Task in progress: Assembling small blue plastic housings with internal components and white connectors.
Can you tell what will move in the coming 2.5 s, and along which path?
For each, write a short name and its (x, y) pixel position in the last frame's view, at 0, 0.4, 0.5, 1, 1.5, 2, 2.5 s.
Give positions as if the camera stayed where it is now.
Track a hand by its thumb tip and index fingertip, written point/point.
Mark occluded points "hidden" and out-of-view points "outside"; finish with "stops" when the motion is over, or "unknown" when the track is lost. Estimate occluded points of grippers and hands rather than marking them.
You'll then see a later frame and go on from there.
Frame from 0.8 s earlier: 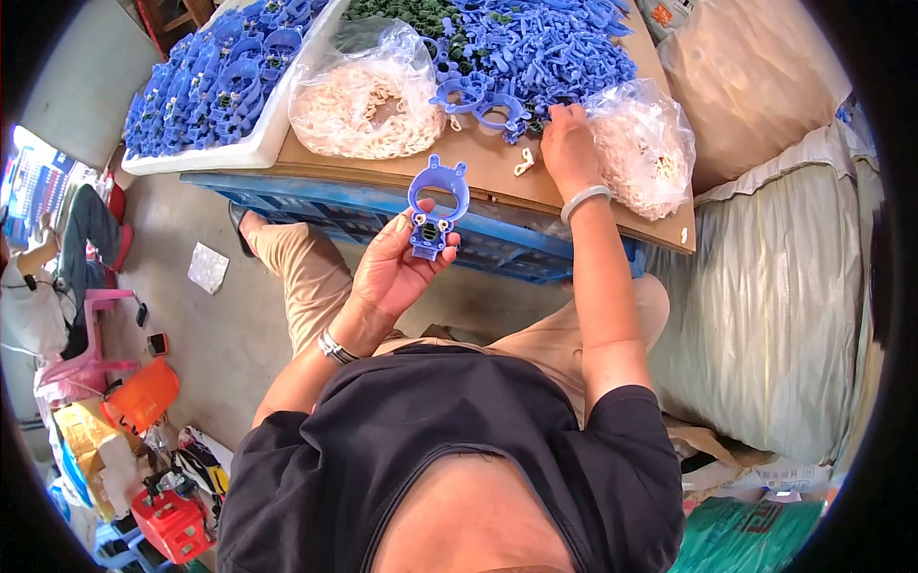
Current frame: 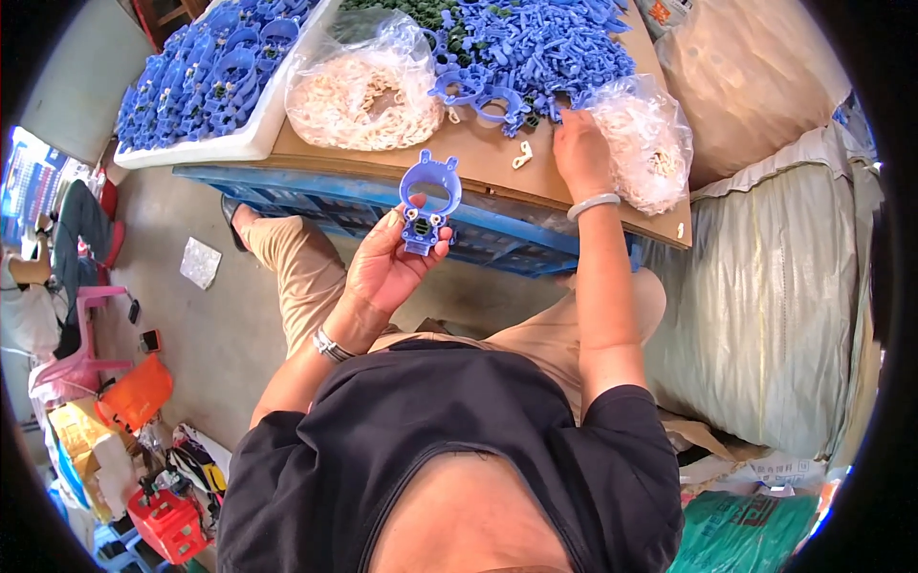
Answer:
blue ring-shaped plastic housing: (426, 203) (429, 201) (428, 202) (438, 209) (438, 206) (435, 202) (444, 228)
small blue plastic limb piece: hidden (579, 107) (577, 102) (482, 194) (502, 184) (494, 191) hidden
small blue plastic limb piece: hidden (587, 132) (594, 129) (514, 220) (532, 213) (519, 210) hidden
right hand: (567, 125)/(564, 114) (591, 106)/(588, 98) (597, 102)/(587, 95) (504, 180)/(489, 174) (519, 174)/(502, 159) (499, 184)/(482, 163) (496, 234)/(477, 216)

